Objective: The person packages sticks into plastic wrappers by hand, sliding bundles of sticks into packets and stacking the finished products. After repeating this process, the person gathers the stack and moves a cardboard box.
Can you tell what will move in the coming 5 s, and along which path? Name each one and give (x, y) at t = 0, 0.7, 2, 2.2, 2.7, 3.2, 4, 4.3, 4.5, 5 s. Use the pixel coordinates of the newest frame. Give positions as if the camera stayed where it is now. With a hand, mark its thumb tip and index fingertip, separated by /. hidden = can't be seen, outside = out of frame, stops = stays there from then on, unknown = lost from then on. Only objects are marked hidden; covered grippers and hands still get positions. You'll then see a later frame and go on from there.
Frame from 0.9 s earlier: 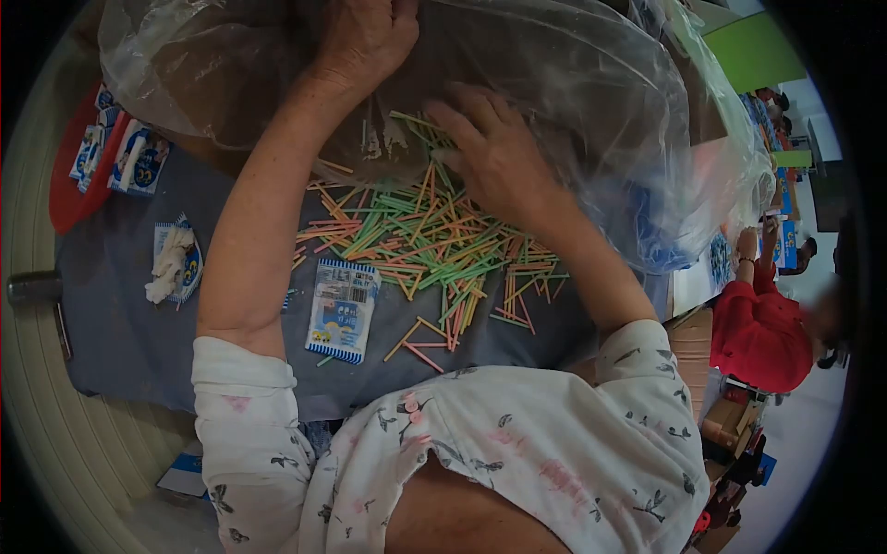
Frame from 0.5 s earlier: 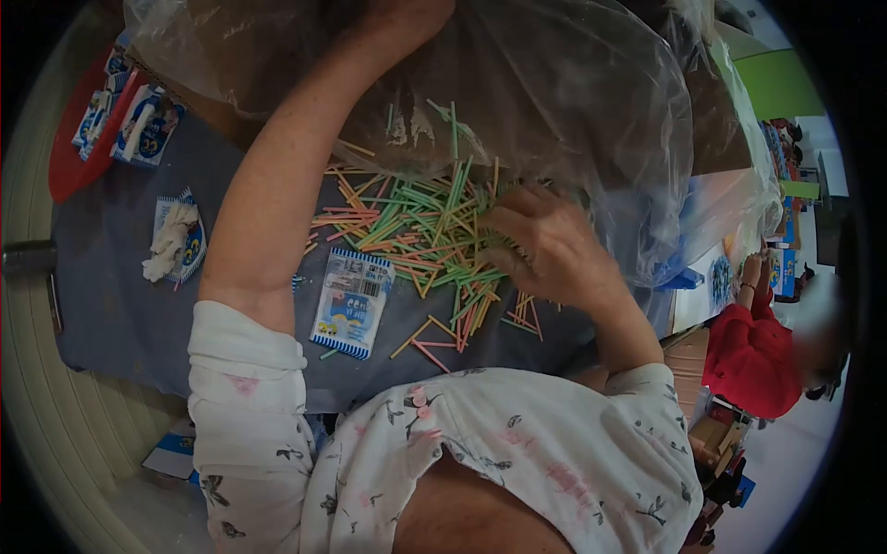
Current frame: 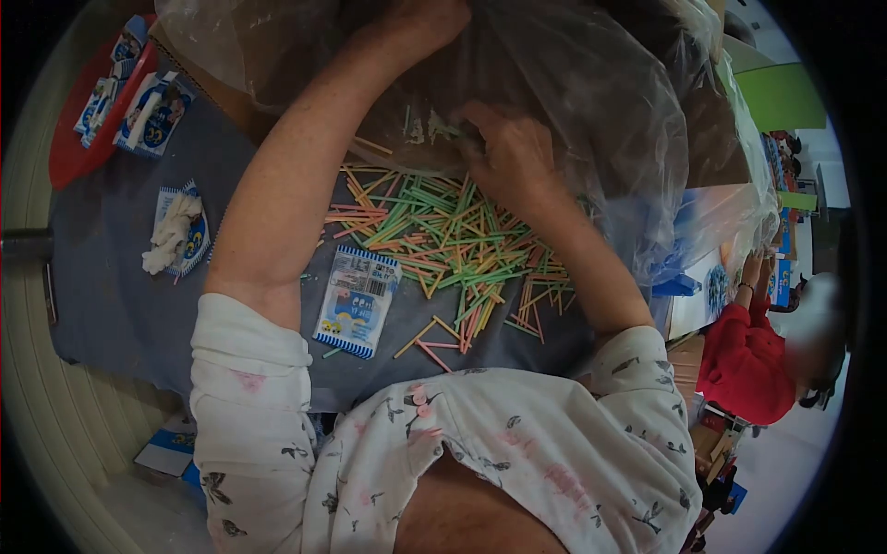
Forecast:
large brown cardboard box: (450, 55) (450, 55) (450, 55) (450, 55) outside outside outside outside outside outside
clear plastic liner bag: (485, 76) (495, 92) (551, 8) (551, 8) outside outside outside outside outside outside
left hand: (450, 21)/(468, 4) (318, 154)/(332, 135) (365, 72)/(372, 13) (264, 203)/(243, 163) unknown
right hand: (464, 141)/(461, 117) (554, 212)/(545, 177) (604, 156)/(613, 110) (671, 227)/(713, 212) (732, 72)/(754, 64) (777, 124)/(791, 101) unknown

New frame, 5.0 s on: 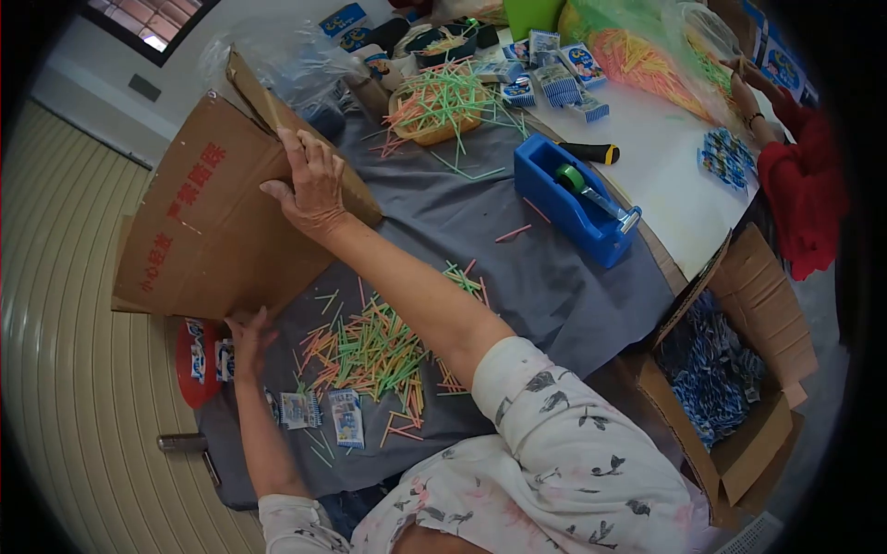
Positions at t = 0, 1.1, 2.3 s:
large brown cardboard box: (229, 215) (249, 211) (249, 211)
left hand: (261, 309)/(230, 309) (246, 455)/(250, 450) (341, 445)/(334, 440)
right hand: (263, 188)/(285, 129) (378, 237)/(377, 230) (409, 398)/(379, 333)

